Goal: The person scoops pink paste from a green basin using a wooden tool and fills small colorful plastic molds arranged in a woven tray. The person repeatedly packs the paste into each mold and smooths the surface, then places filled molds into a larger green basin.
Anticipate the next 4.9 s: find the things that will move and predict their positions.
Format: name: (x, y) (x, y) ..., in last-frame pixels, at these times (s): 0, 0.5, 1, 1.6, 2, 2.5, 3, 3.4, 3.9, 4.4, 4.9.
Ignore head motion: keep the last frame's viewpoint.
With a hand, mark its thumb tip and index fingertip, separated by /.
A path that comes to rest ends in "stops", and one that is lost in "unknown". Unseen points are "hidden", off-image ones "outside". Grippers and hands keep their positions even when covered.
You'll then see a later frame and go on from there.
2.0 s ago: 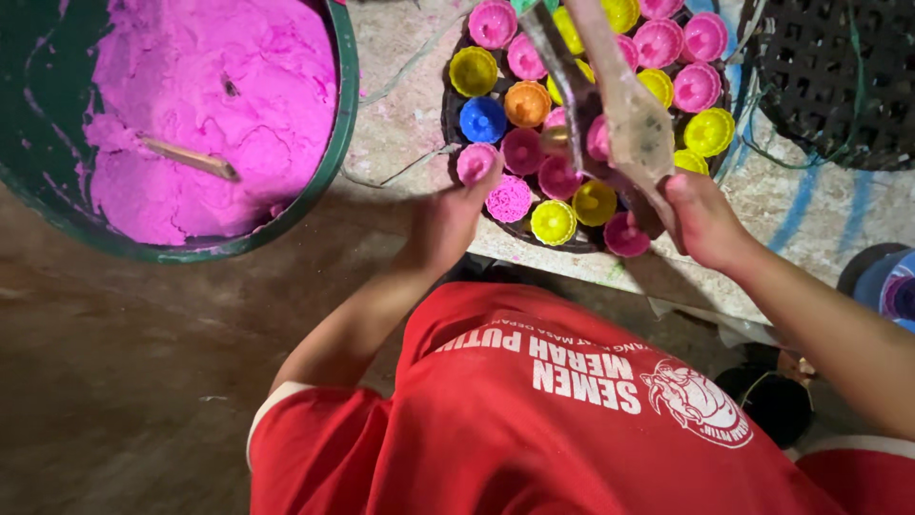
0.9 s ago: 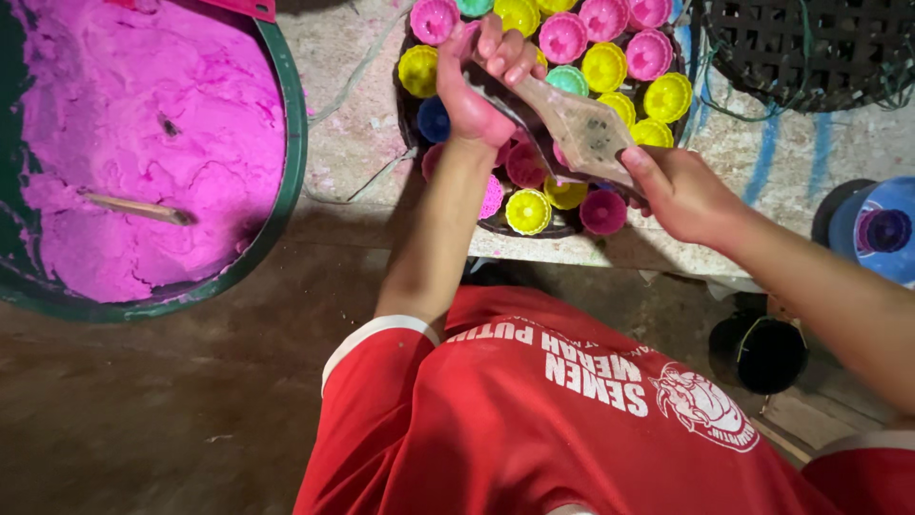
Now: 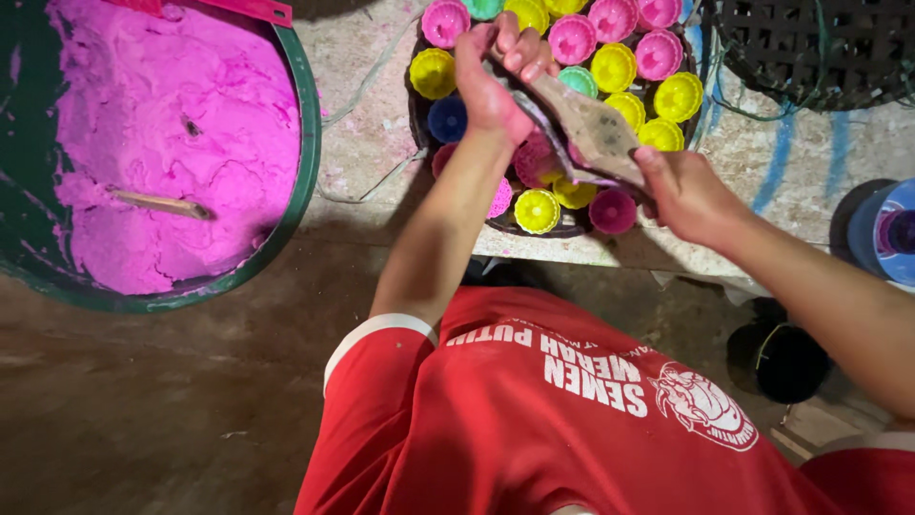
wooden dough press with brass nozzle: (593, 137) (606, 123) (653, 92) (747, 168) (759, 184) (741, 189) (690, 202) (696, 205) (714, 206) (746, 216) (751, 227)
left hand: (485, 18)/(501, 47) (501, 4)/(524, 25) (514, 169)/(540, 120) (518, 193)/(506, 161) (515, 170)/(509, 165) (515, 169)/(519, 162) (638, 277)/(668, 219) (654, 324)/(691, 308) (653, 333)/(653, 306) (603, 279)/(597, 281) (537, 283)/(527, 291)
right hand: (641, 147)/(647, 199) (658, 133)/(659, 188) (699, 132)/(661, 169) (768, 232)/(700, 205) (782, 249)/(713, 220) (763, 245)/(677, 232) (671, 236)/(648, 299) (676, 242)/(647, 319) (697, 242)/(655, 328) (737, 250)/(648, 302) (741, 254)/(656, 312)

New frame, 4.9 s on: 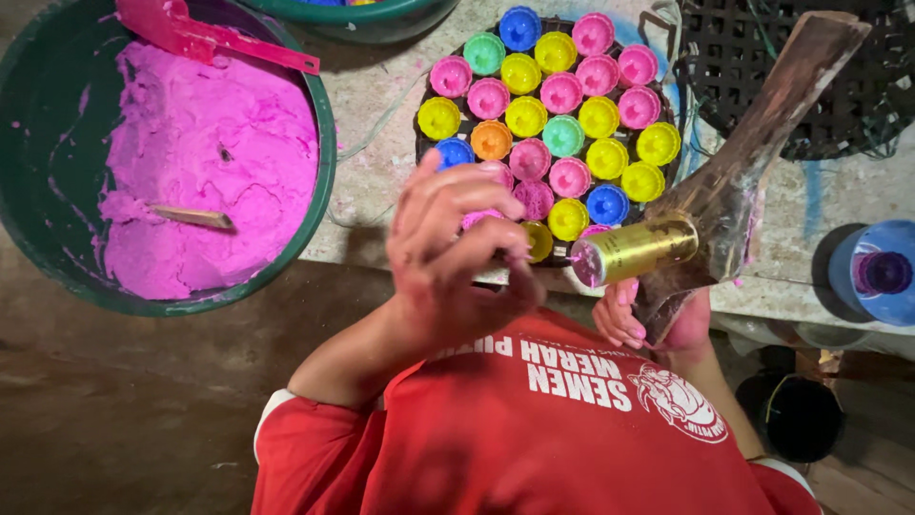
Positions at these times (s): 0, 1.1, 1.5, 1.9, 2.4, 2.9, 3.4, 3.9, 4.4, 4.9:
wooden dough press with brass nozzle: (708, 222) (527, 163) (356, 427) outside outside outside outside outside (44, 276) outside
flat wooden spatula: (189, 216) (189, 216) (189, 216) (189, 216) (158, 233) (130, 248) (115, 177) (142, 250) (144, 248) (183, 257)
left hand: (517, 241)/(507, 242) (164, 364)/(171, 324) (372, 429)/(371, 370) outside/(216, 476) outside/(26, 439) outside (18, 259)/outside outside (86, 286)/(42, 247) outside
right hand: (702, 248)/(631, 300) (586, 189)/(519, 241) (428, 402)/(363, 334) outside/(309, 482) (18, 221)/outside (169, 251)/(155, 233) (174, 187)/(140, 169) (155, 257)/(132, 250) (134, 301)/(78, 273) (150, 291)/(71, 251)

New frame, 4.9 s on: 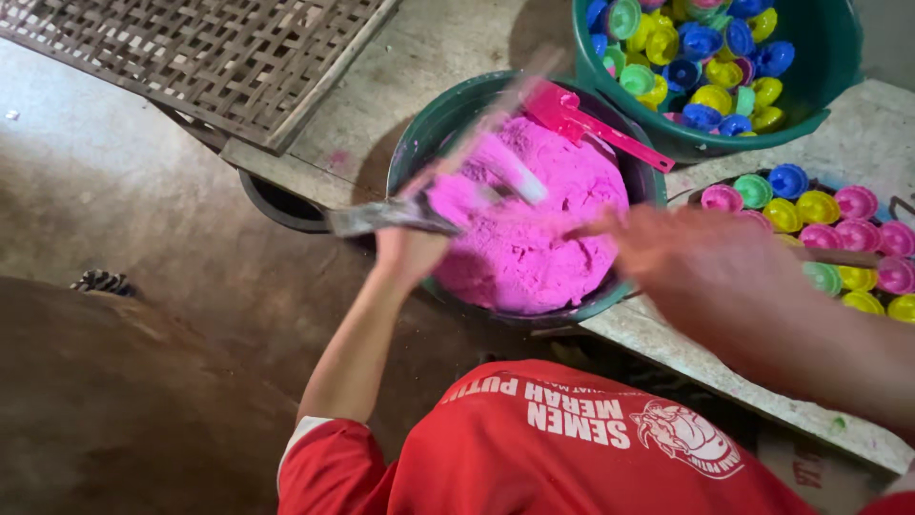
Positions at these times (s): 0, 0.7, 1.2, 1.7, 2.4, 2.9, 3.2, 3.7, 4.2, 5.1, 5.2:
wooden dough press with brass nozzle: (436, 203) (452, 175) (461, 174) (502, 201) (493, 206) (445, 150) (464, 160) (457, 163) (627, 256) (846, 308) (859, 299)
flat wooden spatula: (672, 239) (538, 193) (558, 222) (573, 207) (620, 232) (527, 213) (547, 199) (551, 219) (542, 198) (525, 160) (525, 160)
left hand: (453, 198)/(453, 168) (476, 180)/(472, 154) (496, 183)/(480, 133) (519, 211)/(510, 160) (515, 225)/(509, 160) (468, 153)/(449, 105) (485, 164)/(467, 129) (472, 155)/(453, 106) (568, 292)/(598, 277) (776, 345)/(821, 300) (782, 335)/(811, 287)
right hand: (634, 252)/(592, 207) (593, 251)/(574, 206) (586, 249)/(576, 214) (609, 231)/(592, 216) (579, 239)/(573, 220) (550, 246)/(541, 199) (562, 227)/(555, 187) (580, 243)/(561, 204) (778, 210)/(720, 130) outside/(899, 294) outside/(858, 336)

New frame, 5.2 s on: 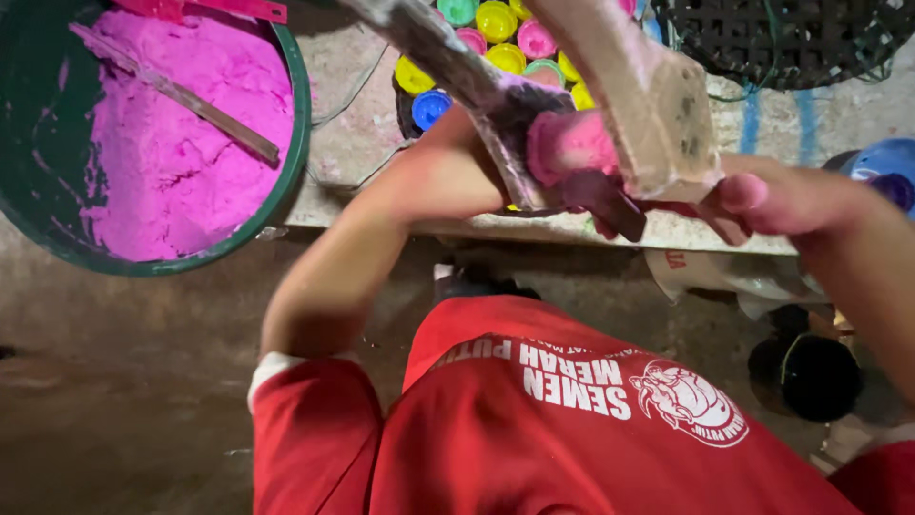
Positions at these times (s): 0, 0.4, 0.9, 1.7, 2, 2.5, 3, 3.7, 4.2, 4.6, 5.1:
wooden dough press with brass nozzle: (600, 129) (614, 186) (581, 173) (583, 160) (574, 159) (595, 150) (622, 145) (638, 158) (629, 134) (621, 136) (625, 129)
left hand: (544, 206)/(563, 127) (481, 113)/(517, 71) (462, 78)/(483, 84) (472, 54)/(496, 66) (465, 44)/(492, 57) (483, 34)/(514, 47) (530, 151)/(534, 138) (545, 25)/(591, 41) (539, 27)/(557, 55) (540, 23)/(558, 53) (558, 12)/(571, 41)
right hand: (742, 202)/(617, 170) (688, 201)/(639, 243) (646, 194)/(618, 242) (637, 185)/(623, 228) (624, 185)/(606, 226) (643, 175)/(631, 224) (676, 181)/(636, 198) (688, 174)/(654, 216) (666, 154)/(663, 195) (655, 158)/(647, 200) (660, 150)/(654, 193)

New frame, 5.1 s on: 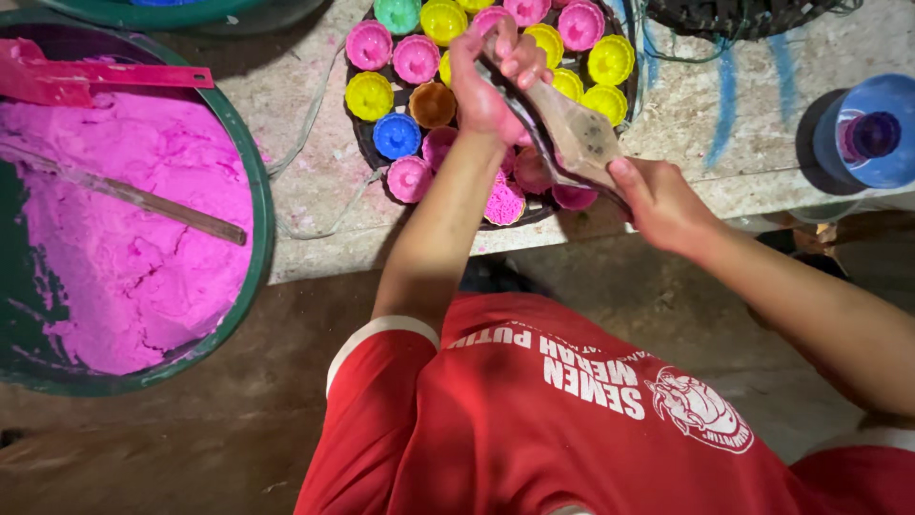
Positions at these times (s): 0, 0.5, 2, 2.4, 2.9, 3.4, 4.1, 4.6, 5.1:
wooden dough press with brass nozzle: (576, 139) (590, 128) (694, 131) (619, 153) (576, 144) (606, 135) (671, 147) (725, 179) (720, 186)
left hand: (480, 25)/(500, 54) (498, 2)/(516, 35) (547, 209)/(576, 166) (545, 86)/(566, 68) (480, 56)/(488, 88) (515, 87)/(537, 105) (523, 185)/(535, 166) (531, 211)/(534, 191) (526, 204)/(541, 183)
right hand: (616, 157)/(619, 194) (632, 146)/(635, 182) (738, 178)/(672, 191) (673, 168)/(657, 219) (615, 154)/(625, 174) (653, 149)/(655, 185) (710, 194)/(646, 212) (747, 230)/(681, 230) (746, 238)/(678, 234)

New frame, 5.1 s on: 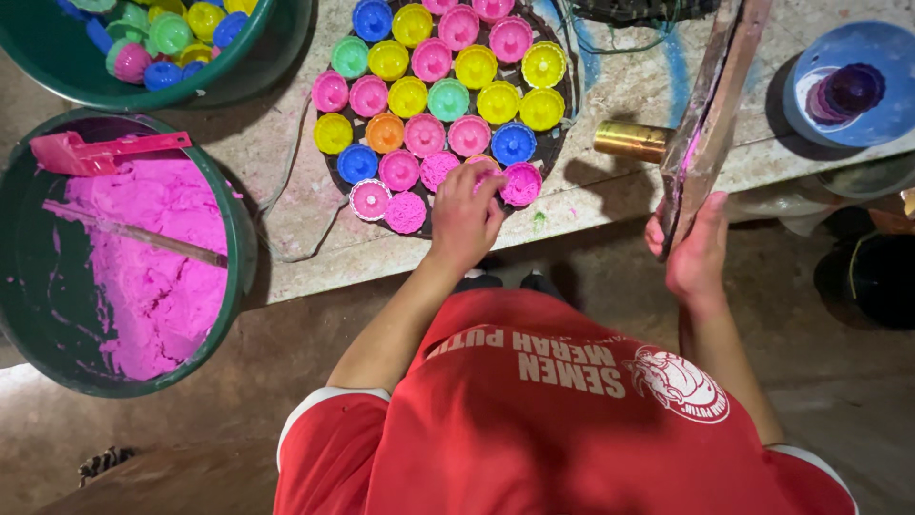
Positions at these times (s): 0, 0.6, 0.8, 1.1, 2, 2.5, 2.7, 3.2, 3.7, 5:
wooden dough press with brass nozzle: (692, 150) (576, 218) (563, 219) (508, 225) (187, 292) outside outside outside (145, 433) (90, 477)
left hand: (498, 202)/(505, 180) (580, 319)/(596, 277) (563, 340)/(586, 332) (487, 367)/(463, 369) (60, 490)/(36, 499) outside/(106, 484) (194, 499)/(212, 459) outside (242, 426)/(245, 409) (143, 467)/(129, 462)
right hand: (729, 197)/(664, 208) (597, 247)/(605, 326) (587, 250)/(595, 328) (550, 246)/(548, 335) (245, 288)/(268, 362) outside/(94, 463) outside (225, 511)/(216, 464) (92, 377)/(5, 390) (252, 257)/(235, 236)

